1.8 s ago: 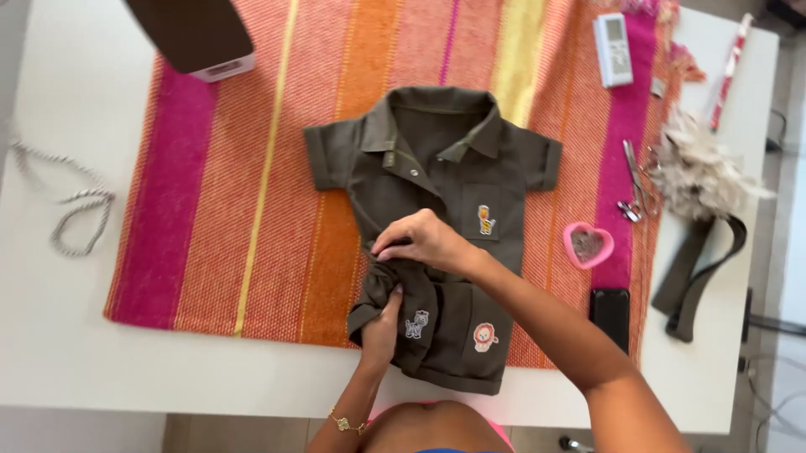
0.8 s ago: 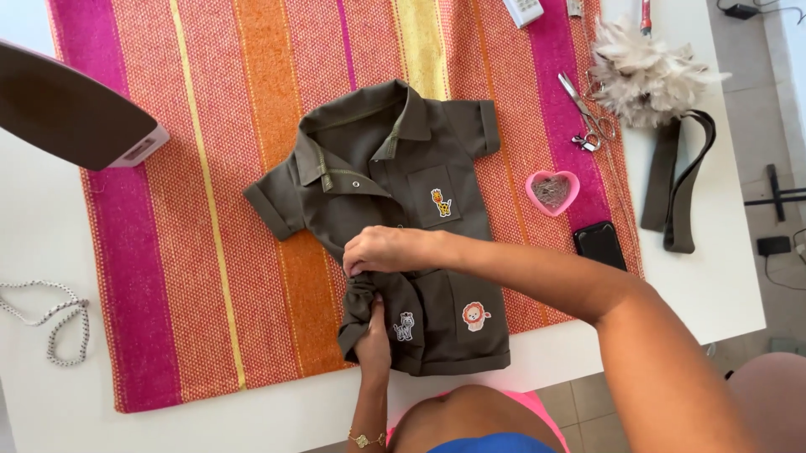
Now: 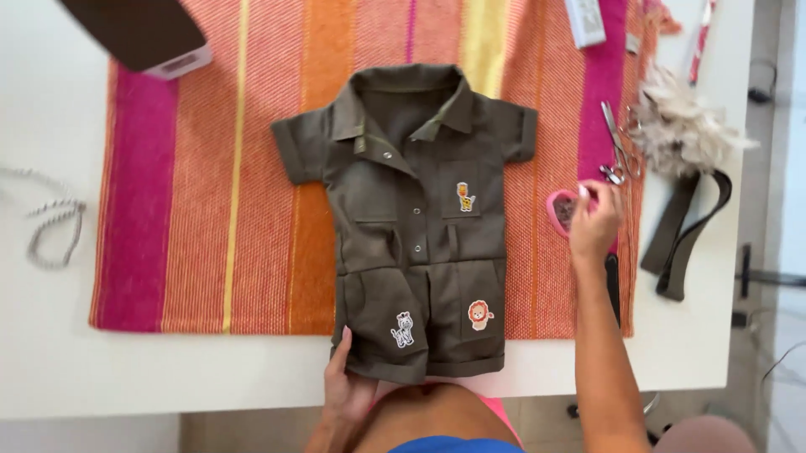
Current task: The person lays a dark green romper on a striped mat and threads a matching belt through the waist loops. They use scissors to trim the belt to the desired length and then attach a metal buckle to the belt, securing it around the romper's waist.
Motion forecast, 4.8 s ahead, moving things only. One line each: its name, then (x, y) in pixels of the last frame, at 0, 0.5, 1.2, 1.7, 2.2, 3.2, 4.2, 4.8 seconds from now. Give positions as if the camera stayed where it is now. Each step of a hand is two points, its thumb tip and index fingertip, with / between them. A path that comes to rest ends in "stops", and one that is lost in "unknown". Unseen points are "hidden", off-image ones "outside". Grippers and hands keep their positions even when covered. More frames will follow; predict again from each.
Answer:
dark green romper: (416, 224) (409, 227) (399, 220) (400, 220) (392, 231) (409, 226) (405, 228) (402, 221)
left hand: (347, 327)/(370, 308) (346, 355)/(350, 324) (319, 368)/(338, 342) (365, 373)/(356, 396) (362, 367)/(340, 398) (372, 381)/(365, 379) (330, 262)/(310, 237) (339, 197)/(317, 205)
right hand: (584, 189)/(582, 184) (419, 110)/(405, 91) (282, 72)/(299, 73) (401, 201)/(395, 169) (356, 201)/(357, 156) (511, 363)/(517, 332) (467, 268)/(479, 264) (490, 196)/(497, 204)

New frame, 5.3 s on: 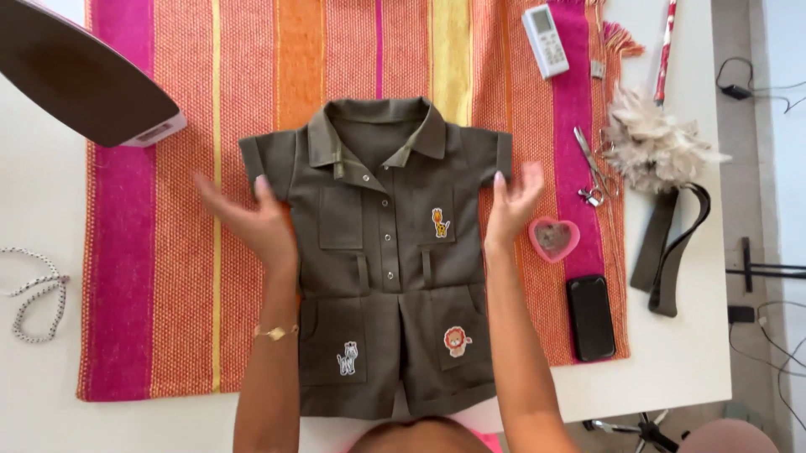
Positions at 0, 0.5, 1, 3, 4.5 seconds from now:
dark green fabric belt: (670, 247) (670, 247) (656, 249) outside (510, 309)
left hand: (268, 172)/(211, 169) (403, 195)/(391, 155) (447, 251)/(451, 221) outside (356, 284)/(351, 272)
right hand: (494, 170)/(531, 160) (441, 178)/(472, 146) (659, 312)/(698, 313) outside (376, 274)/(368, 271)

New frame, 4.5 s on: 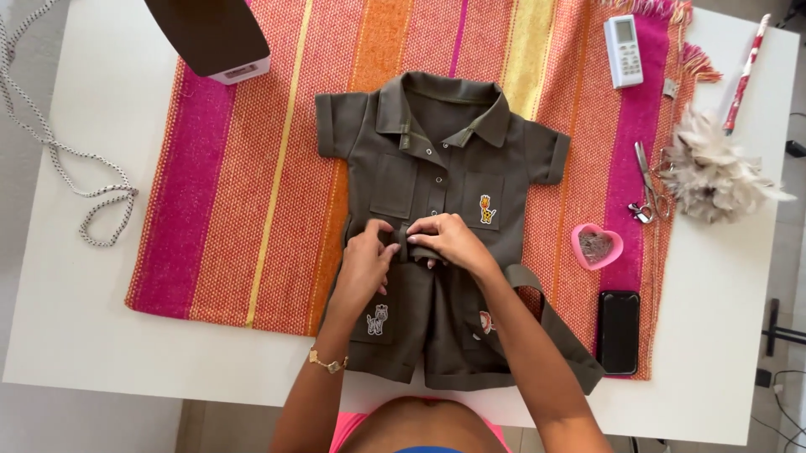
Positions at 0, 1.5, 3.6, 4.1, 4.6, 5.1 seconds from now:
dark green fabric belt: (535, 302) (514, 314) hidden (322, 230) (333, 233) (371, 241)
left hand: (394, 246)/(391, 234) (347, 245)/(337, 245) unknown
right hand: (412, 242)/(405, 239) (364, 239)/(368, 232) (518, 283)/(541, 260) (489, 290)/(508, 264) (547, 271)/(556, 263) (527, 170)/(527, 183)

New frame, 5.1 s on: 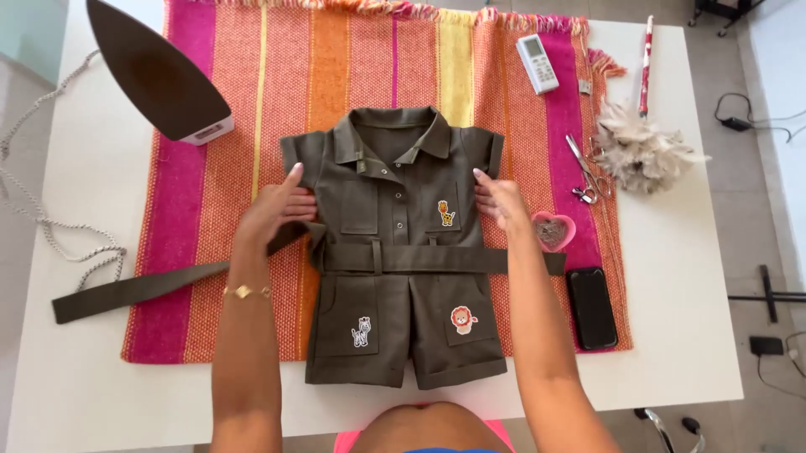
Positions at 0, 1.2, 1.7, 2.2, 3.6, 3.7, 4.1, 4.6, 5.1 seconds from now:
dark green romper: (401, 245) (386, 281) (386, 281) (386, 281) (380, 270) (382, 269) (383, 266) (382, 267) (383, 251)
dark green fabric belt: (346, 257) (346, 257) (223, 249) (108, 325) (245, 314) (247, 312) (262, 295) (361, 258) (361, 258)
left hand: (301, 165)/(307, 193) (239, 335)/(244, 312) (191, 213)/(205, 204) outside (358, 261)/(352, 260) (361, 260)/(357, 260) (353, 232)/(356, 232) (328, 154)/(322, 161) (318, 152)/(314, 165)
right hand: (476, 170)/(481, 183) (501, 307)/(490, 298) (334, 324)/(318, 311) (335, 196)/(338, 195) (397, 265)/(385, 264) (394, 265)/(385, 263) (403, 258)/(396, 251) (353, 177)/(358, 168) (330, 150)/(337, 155)

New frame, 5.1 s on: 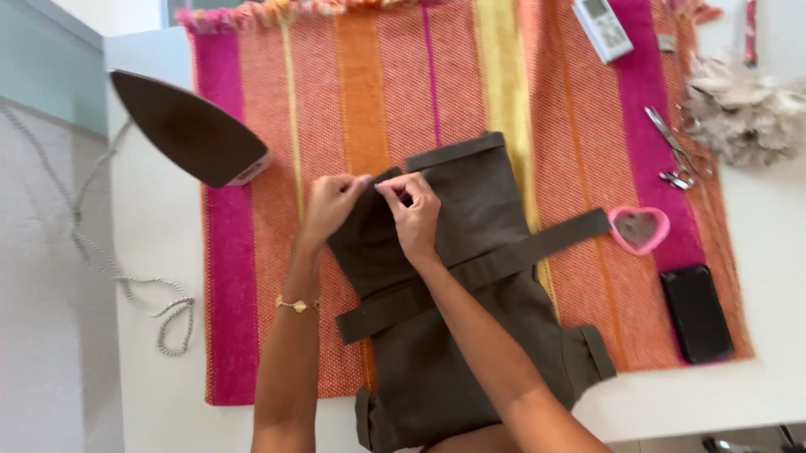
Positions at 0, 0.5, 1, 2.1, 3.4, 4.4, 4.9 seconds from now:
dark green romper: (447, 287) (455, 287) (463, 288) (476, 296) (473, 296) (463, 336) outside
dark green fabric belt: (469, 273) (507, 254) (422, 296) (411, 301) (539, 259) (502, 274) (502, 274)
left hand: (363, 181)/(360, 194) (506, 263)/(498, 238) (526, 257)/(514, 244) (525, 265)/(514, 271) (367, 307)/(371, 291) (338, 435)/(346, 404) outside
right hand: (377, 185)/(385, 189) (640, 279)/(626, 292) (526, 272)/(533, 271) (534, 273)/(542, 260) (766, 227)/(777, 236) (649, 362)/(647, 360) outside

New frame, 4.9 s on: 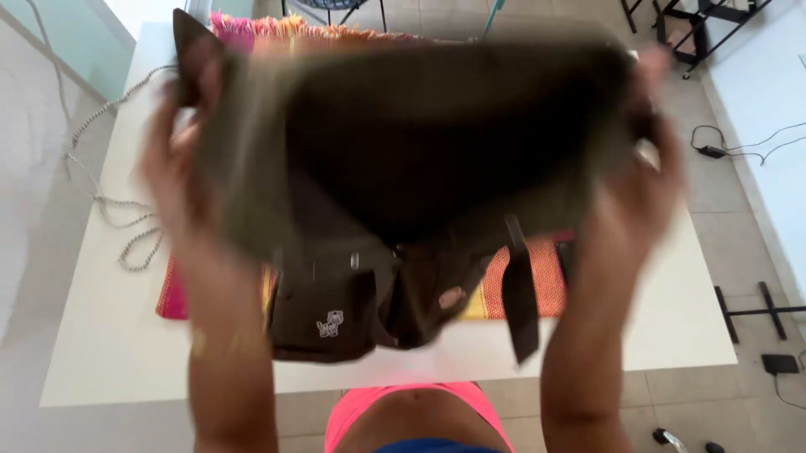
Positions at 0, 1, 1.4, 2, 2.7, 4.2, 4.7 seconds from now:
dark green romper: (397, 201) (392, 237) (397, 235) (402, 234) (401, 232) (407, 243) (403, 213)
dark green fabric belt: (519, 289) (472, 267) (469, 271) (440, 255) (420, 256) (411, 257) (391, 232)
left hand: (205, 94)/(211, 131) (433, 265)/(420, 249) (419, 269)/(413, 245) (427, 257)/(415, 243) (407, 252)/(406, 246) (358, 200)/(343, 198) (366, 218)/(351, 209)
right hand: (633, 117)/(638, 83) (554, 282)/(551, 268) (600, 252)/(605, 261) (462, 241)/(457, 246) (429, 256)/(428, 236) (460, 190)/(467, 186) (407, 207)/(410, 188)

